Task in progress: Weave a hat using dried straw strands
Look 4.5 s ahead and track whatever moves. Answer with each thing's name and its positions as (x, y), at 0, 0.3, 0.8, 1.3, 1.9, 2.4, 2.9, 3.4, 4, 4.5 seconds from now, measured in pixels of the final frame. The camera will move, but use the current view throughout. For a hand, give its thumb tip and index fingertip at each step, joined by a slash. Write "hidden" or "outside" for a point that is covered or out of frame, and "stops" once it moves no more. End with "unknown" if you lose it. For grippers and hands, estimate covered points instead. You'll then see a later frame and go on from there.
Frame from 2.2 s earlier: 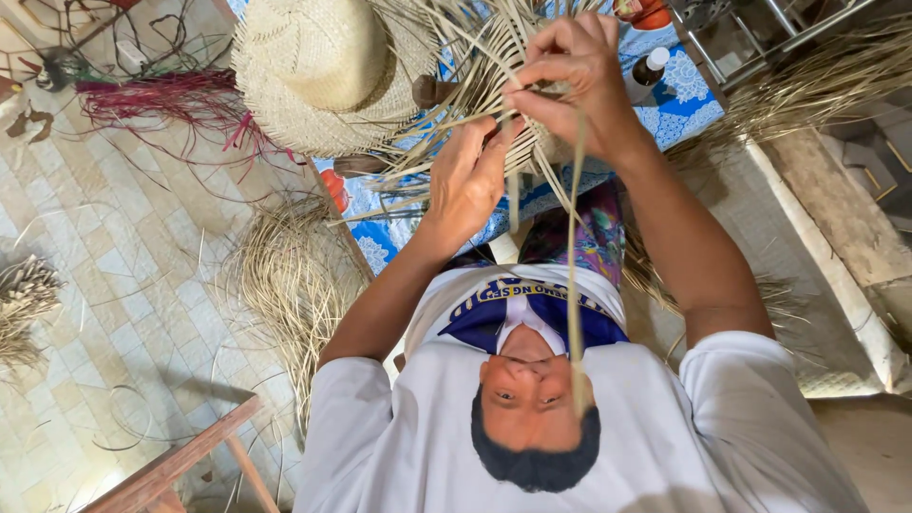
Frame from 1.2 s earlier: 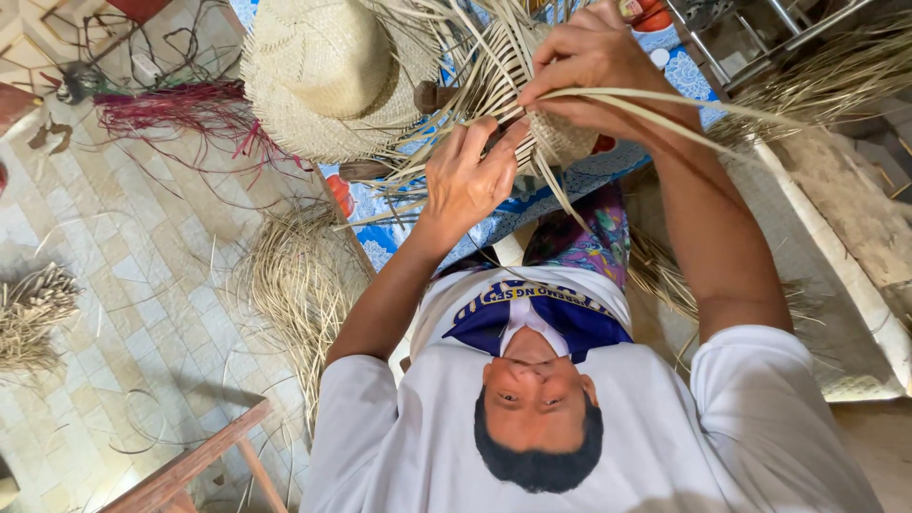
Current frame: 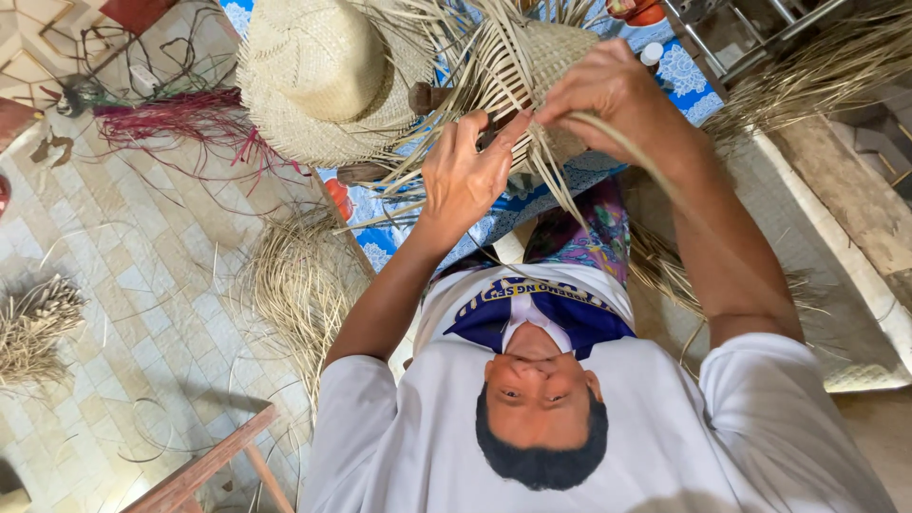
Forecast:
left hand: (492, 139)/(525, 110) (496, 135)/(528, 112) (499, 139)/(528, 111) (498, 146)/(523, 113) (488, 136)/(497, 122) (481, 139)/(470, 142) (170, 232)/(277, 244) (571, 353)/(605, 337) (503, 143)/(520, 114) (509, 132)/(513, 113)
right hand: (551, 132)/(542, 125) (495, 83)/(497, 74) (489, 30)/(518, 32) (556, 126)/(564, 122) (529, 119)/(524, 89) (530, 118)/(526, 94) (543, 123)/(560, 103) (482, 199)/(482, 189) (575, 91)/(568, 71) (553, 126)/(538, 89)

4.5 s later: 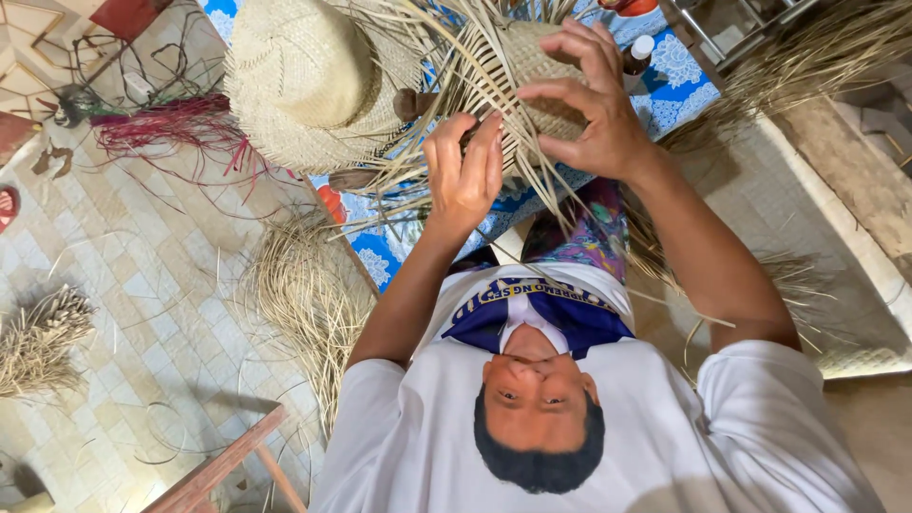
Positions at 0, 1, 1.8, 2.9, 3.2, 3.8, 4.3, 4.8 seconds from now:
partly woven straw hat with loose strands: (527, 90) (512, 92) (507, 92) (519, 91) (523, 90) (520, 84) (525, 90) (524, 92)
left hand: (493, 136)/(497, 116) (491, 133)/(497, 118) (488, 135)/(494, 117) (501, 139)/(506, 112) (493, 129)/(508, 113) (498, 126)/(512, 107) stops
right hand: (540, 127)/(521, 90) (476, 71)/(476, 65) (482, 77)/(495, 69) (496, 87)/(494, 84) (487, 64)/(479, 43) (529, 154)/(522, 141) (471, 69)/(478, 52) (494, 59)/(518, 54)

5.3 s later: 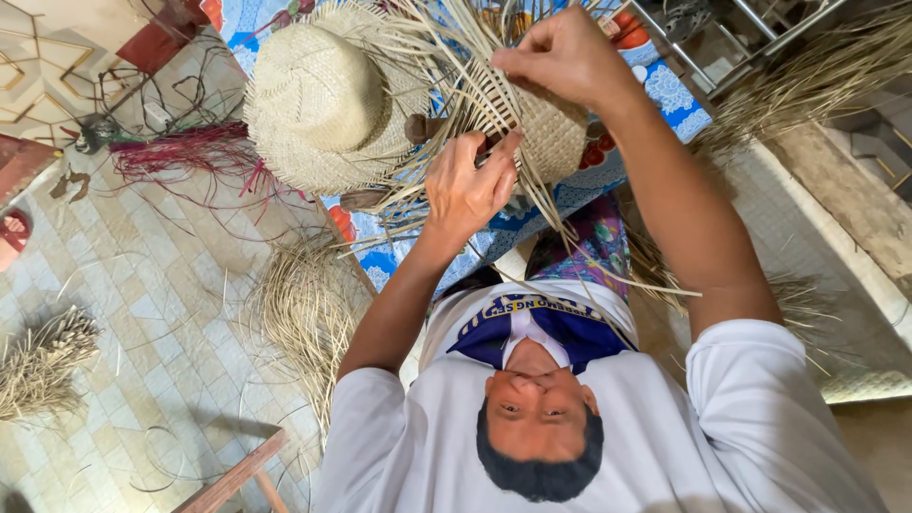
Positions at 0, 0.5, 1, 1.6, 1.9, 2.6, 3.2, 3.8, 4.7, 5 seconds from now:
partly woven straw hat with loose strands: (526, 118) (522, 119) (523, 116) (520, 117) (522, 120) (525, 125) (530, 125) (526, 120) (507, 117) (513, 119)
left hand: (502, 152)/(518, 133) (495, 150)/(516, 135) (488, 155)/(493, 140) (476, 148)/(456, 156) (415, 189)/(411, 198) (467, 285)/(491, 287) (555, 234)/(557, 224) (487, 145)/(487, 139) (476, 148)/(494, 133) (471, 158)/(497, 134)
right hand: (490, 57)/(525, 83) (543, 99)/(546, 108) (525, 133)/(524, 104) (522, 136)/(520, 111) (523, 139)/(523, 110) (531, 99)/(559, 100) (515, 191)/(500, 175) (512, 153)/(515, 117) (518, 162)/(512, 149) (512, 125)/(511, 111)

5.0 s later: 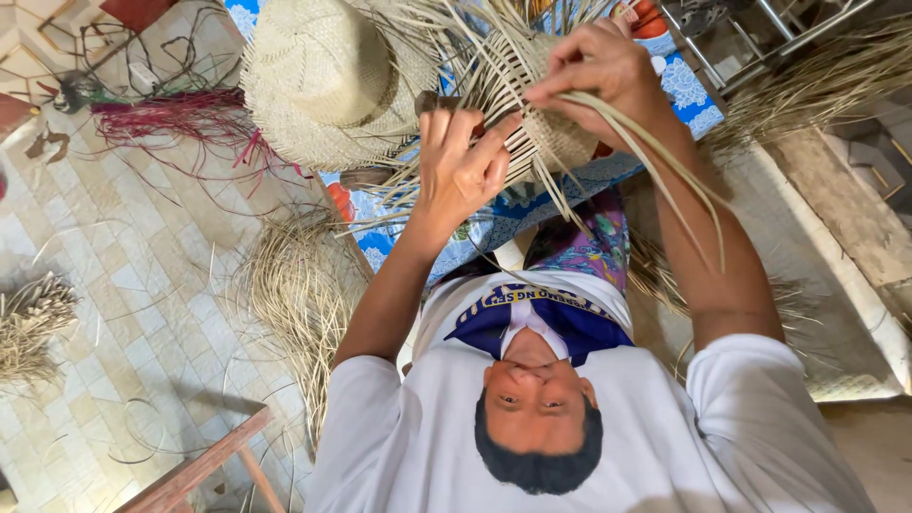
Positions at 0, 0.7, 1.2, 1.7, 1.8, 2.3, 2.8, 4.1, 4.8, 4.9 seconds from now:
left hand: (487, 139)/(517, 115) (512, 134)/(519, 115) (510, 135)/(527, 105) (510, 126)/(528, 103) (509, 126)/(527, 102) (509, 128)/(534, 97) (514, 127)/(534, 100) (485, 125)/(485, 121) (479, 105)/(474, 122) (455, 110)/(465, 119)
right hand: (531, 106)/(532, 92) (512, 86)/(542, 79) (529, 84)/(531, 71) (492, 53)/(502, 43) (513, 49)/(530, 49) (521, 55)/(524, 50) (487, 24)/(509, 32) (532, 95)/(532, 82) (531, 119)/(525, 83) (530, 119)/(530, 79)

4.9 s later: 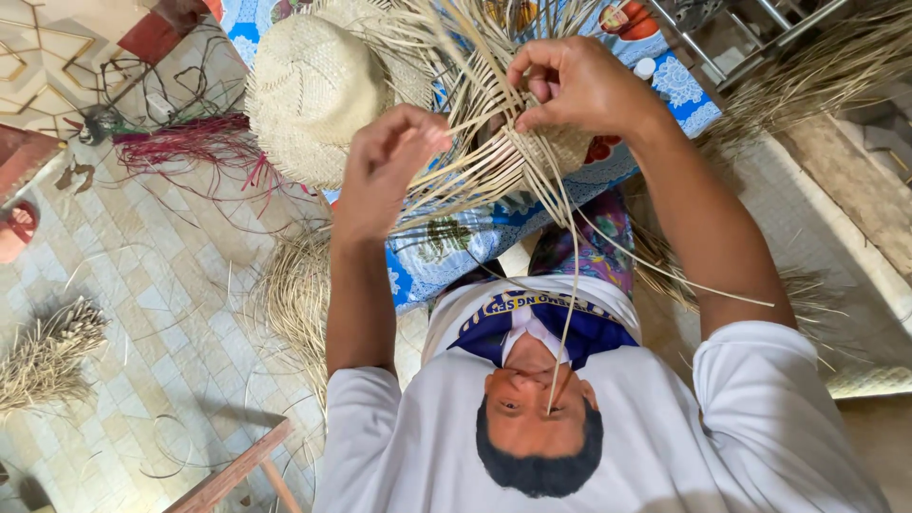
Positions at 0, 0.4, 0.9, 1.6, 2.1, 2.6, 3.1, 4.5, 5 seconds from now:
left hand: (437, 132)/(449, 139) (194, 260)/(256, 180) (512, 324)/(554, 303) (484, 152)/(497, 116) (392, 176)/(392, 162) (488, 131)/(483, 127) (480, 132)/(481, 129) (498, 123)/(484, 89) (501, 119)/(487, 88)
right hand: (518, 131)/(516, 93) (524, 109)/(532, 99) (509, 213)/(478, 192) (517, 115)/(488, 120) (535, 80)/(513, 58) (541, 129)/(535, 85) (517, 147)/(507, 107) (489, 102)/(502, 95) (524, 137)/(519, 122)

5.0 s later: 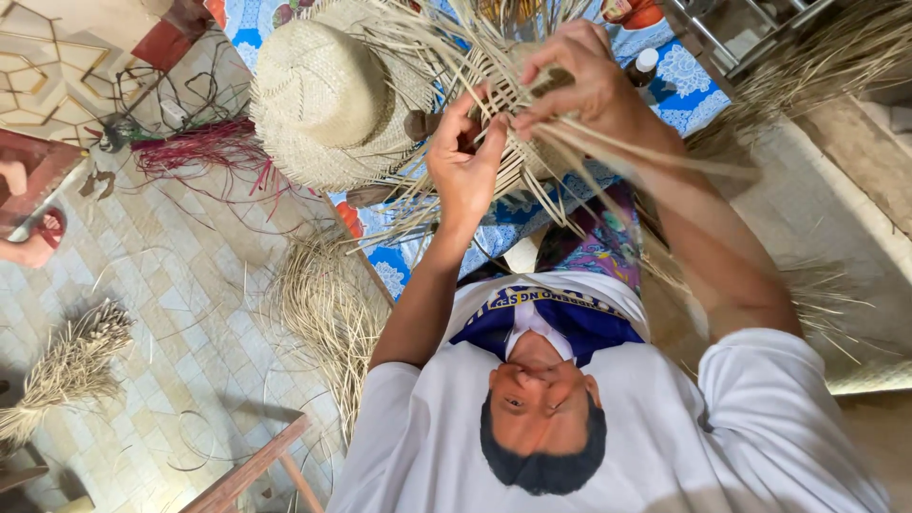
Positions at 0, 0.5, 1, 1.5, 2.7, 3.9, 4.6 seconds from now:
left hand: (500, 118)/(485, 87) (500, 114)/(475, 88) (505, 111)/(485, 67) (502, 109)/(497, 83) (511, 109)/(498, 80) (461, 125)/(453, 133) (367, 165)/(411, 188)
right hand: (523, 136)/(518, 121) (525, 142)/(517, 140) (484, 87)/(482, 19) (508, 104)/(505, 82) (522, 71)/(526, 64) (520, 122)/(500, 86) (514, 117)/(548, 84)

